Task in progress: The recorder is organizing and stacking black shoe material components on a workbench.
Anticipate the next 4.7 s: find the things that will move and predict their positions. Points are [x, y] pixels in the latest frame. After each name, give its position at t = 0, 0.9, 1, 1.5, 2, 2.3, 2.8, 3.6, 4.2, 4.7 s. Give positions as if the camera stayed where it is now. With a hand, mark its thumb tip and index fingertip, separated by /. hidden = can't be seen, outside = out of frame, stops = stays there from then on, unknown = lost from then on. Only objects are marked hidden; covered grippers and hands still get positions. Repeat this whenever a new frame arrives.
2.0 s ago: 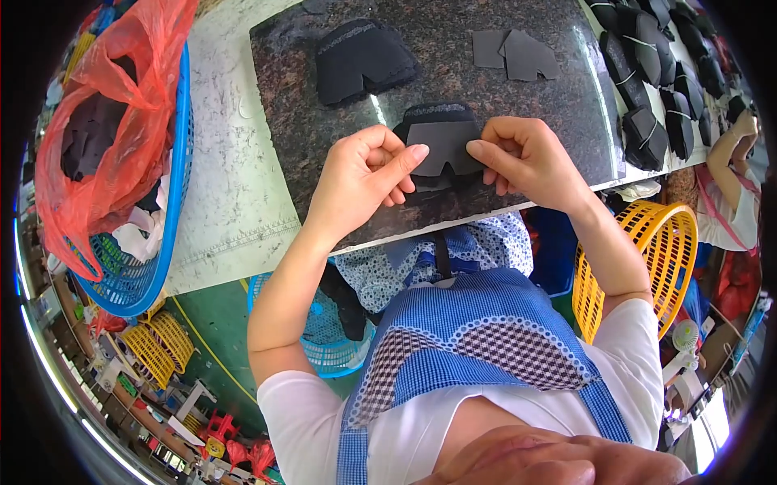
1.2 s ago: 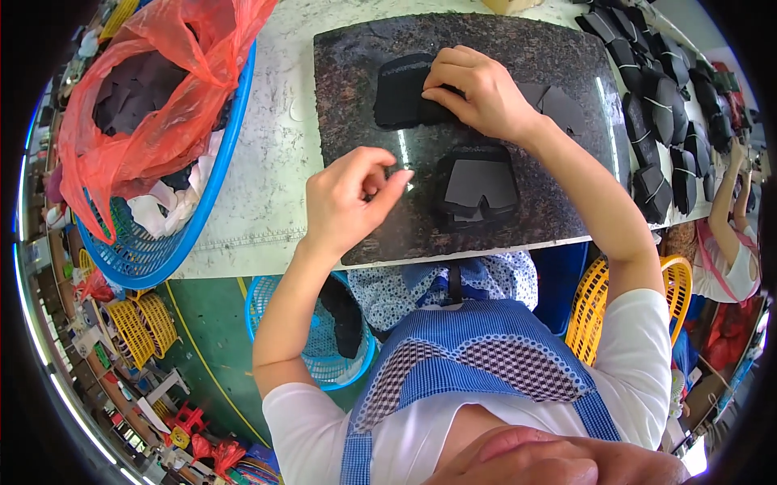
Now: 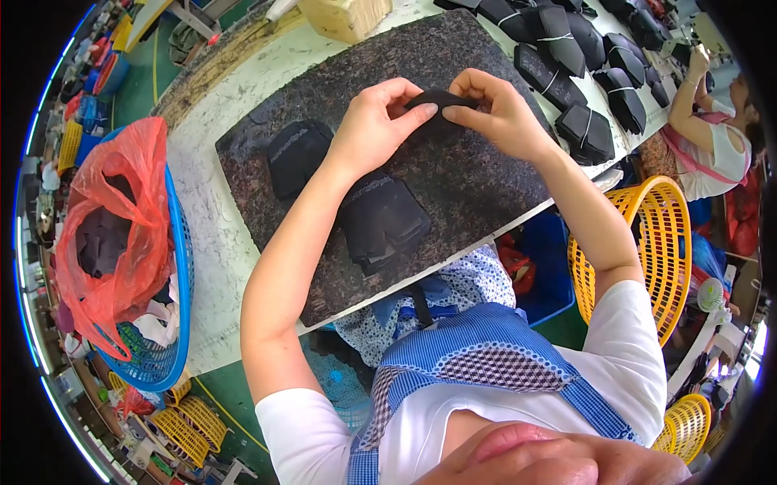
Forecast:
gray notched shoe piece: [439, 101] [433, 138] [436, 140] [454, 150] [474, 163] [538, 227] hidden hidden hidden hidden
gray notched shoe piece: [411, 109] [411, 109] [411, 109] [411, 109] [411, 109] [411, 109] [440, 127] [377, 215] [368, 220] [368, 220]
black fabric shoe piece: [297, 156] [297, 156] [297, 156] [297, 156] [297, 156] [297, 156] [297, 156] [297, 156] [297, 156] [287, 126]
left hand: [433, 116]/[424, 100] [402, 149]/[403, 139] [409, 153]/[412, 143] [433, 169]/[436, 163] [459, 188]/[453, 191] [436, 167]/[437, 144] [427, 160]/[414, 138] [362, 221]/[360, 240] [347, 228]/[330, 243] [352, 194]/[328, 166]
right hand: [450, 116]/[449, 98] [418, 122]/[421, 131] [419, 119]/[422, 132] [439, 124]/[441, 139] [461, 135]/[463, 152] [531, 191]/[530, 190] [482, 160]/[477, 132] [401, 192]/[425, 206] [381, 165]/[406, 150] [313, 109]/[323, 105]

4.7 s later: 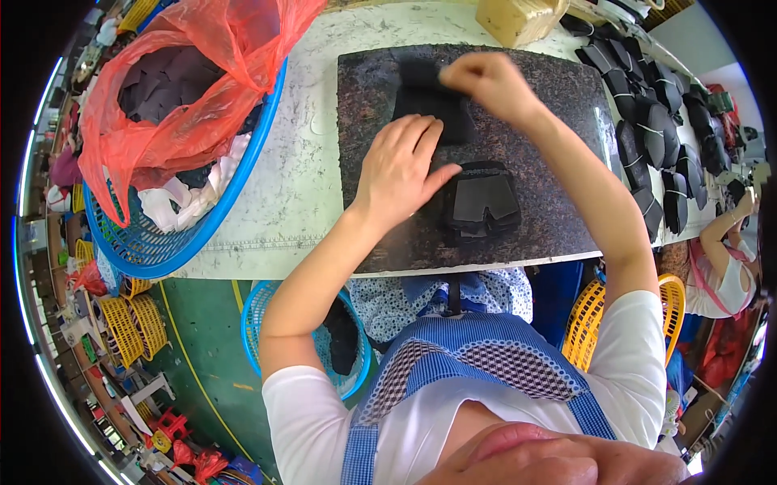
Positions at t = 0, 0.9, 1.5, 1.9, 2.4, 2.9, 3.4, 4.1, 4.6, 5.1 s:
black fabric shoe piece: [422, 82] [480, 207] [480, 207] [480, 207] [480, 207] [480, 207] [480, 207] hidden hidden hidden
bunch of gray shoe pieces: hidden [210, 85] [253, 15] [529, 113] [532, 139] stops
gray notched shoe piece: hidden hidden hidden hidden [580, 183] [472, 205] [474, 206] hidden hidden hidden
black fabric shoe piece: hidden [426, 119] [426, 119] [426, 119] [426, 119] [426, 119] [426, 119] [483, 180] stops
left hand: [454, 171]/[449, 137] [256, 151]/[245, 147] [217, 90]/[210, 76] [517, 117]/[527, 72] [555, 173]/[544, 124] [457, 206]/[442, 221] [429, 200]/[405, 205] [432, 143]/[425, 120] [487, 140]/[487, 130] [475, 132]/[486, 121]
right hand: [452, 82]/[458, 84] [227, 76]/[221, 49] outside [570, 102]/[572, 61] [602, 195]/[607, 185] [493, 198]/[509, 216] [488, 159]/[507, 160] [512, 191]/[518, 175] [522, 131]/[529, 107] [530, 115]/[531, 110]

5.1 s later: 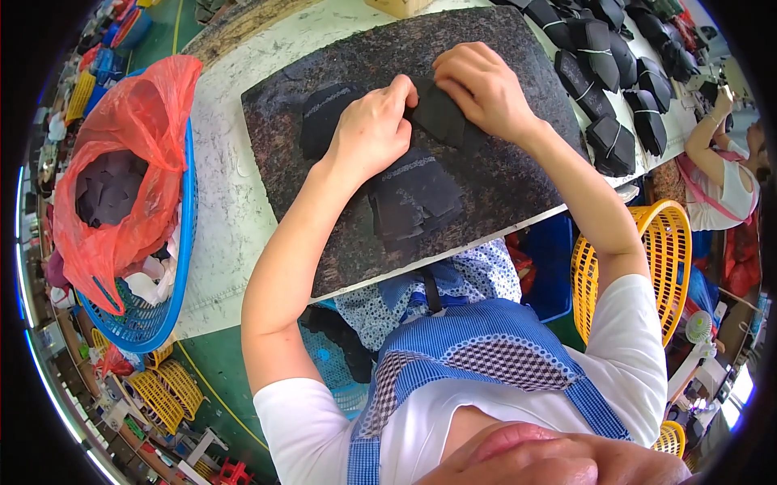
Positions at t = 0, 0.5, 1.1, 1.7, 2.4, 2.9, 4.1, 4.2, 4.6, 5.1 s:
gray notched shoe piece: [438, 114] [449, 270] [412, 197] [418, 191] [404, 230] [421, 198] hidden hidden hidden hidden
gray notched shoe piece: hidden hidden hidden hidden hidden hidden hidden hidden [470, 136] [412, 194]
left hand: [397, 117]/[404, 102] [427, 278]/[423, 274] [374, 201]/[355, 216] [404, 223]/[401, 208] [394, 231]/[398, 215] [408, 220]/[402, 208] [417, 123]/[411, 81] [424, 128]/[420, 73] [431, 171]/[416, 130] [394, 199]/[383, 217]
right hand: [446, 79]/[445, 74] [471, 264]/[489, 271] [439, 152]/[465, 152] [445, 168]/[437, 144] [449, 200]/[445, 179] [442, 155]/[439, 147] [455, 104]/[452, 79] [450, 99]/[448, 81] [506, 126]/[505, 110] [436, 188]/[453, 203]

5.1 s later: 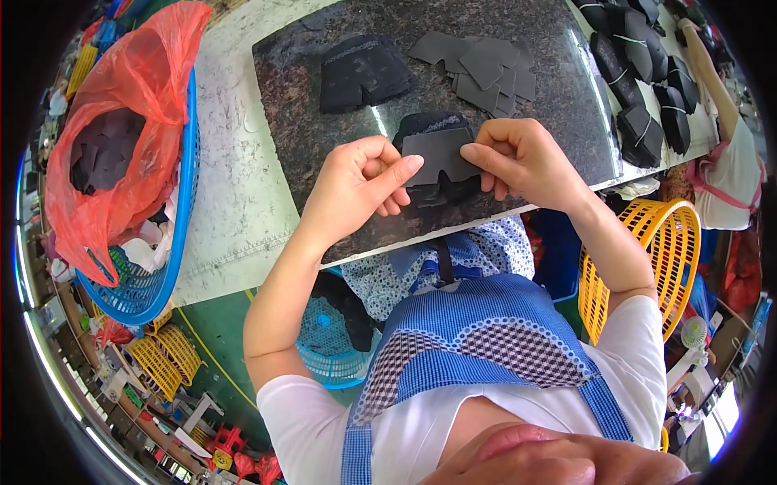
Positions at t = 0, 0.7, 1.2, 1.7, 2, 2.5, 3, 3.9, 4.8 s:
black fabric shoe piece: [364, 72] [356, 75] [432, 156] [440, 163] [440, 163] [440, 163] [440, 163] [440, 163] hidden
gray notched shoe piece: hidden hidden hidden hidden [472, 60] [470, 251] [439, 167] [442, 161] hidden
black fabric shoe piece: hidden hidden [367, 60] [367, 60] [367, 60] [367, 60] [367, 60] outside [444, 178]
gray notched shoe piece: hidden hidden hidden hidden hidden [439, 48] [439, 48] [439, 48] outside
left hand: [419, 160]/[404, 179] [375, 150]/[350, 152] [387, 96]/[380, 79] [460, 93]/[445, 63] [463, 90]/[447, 56] [452, 256]/[443, 252] [423, 175]/[403, 194] [369, 105]/[360, 84] [497, 135]/[478, 99]
right hand: [466, 151]/[481, 169] [379, 83]/[375, 67] [468, 174]/[468, 165] [496, 58]/[481, 37] [517, 50]/[511, 40] [493, 239]/[500, 231] [460, 158]/[485, 167] outside [512, 7]/[516, 8]

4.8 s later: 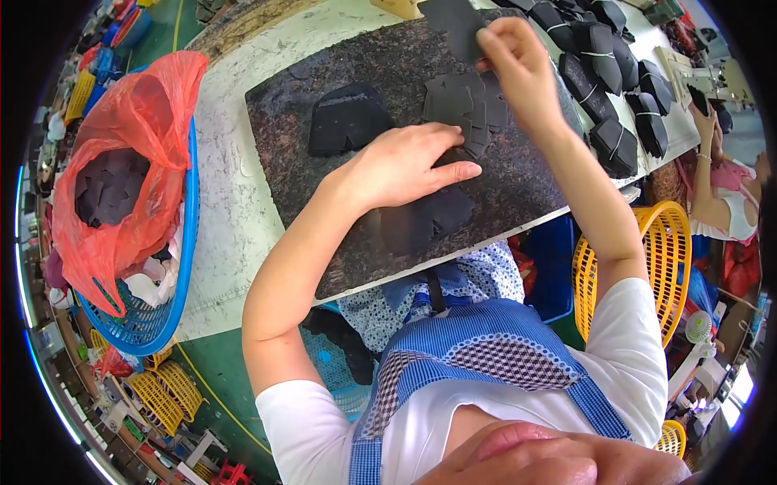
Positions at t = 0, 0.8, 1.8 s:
gray notched shoe piece: [454, 23] [426, 204] [417, 216]
black fabric shoe piece: [348, 119] [348, 119] [416, 165]
left hand: [473, 168]/[454, 135] [409, 214]/[396, 241] [360, 147]/[347, 130]
right hand: [479, 45]/[483, 44] [449, 192]/[468, 200] [456, 168]/[458, 156]

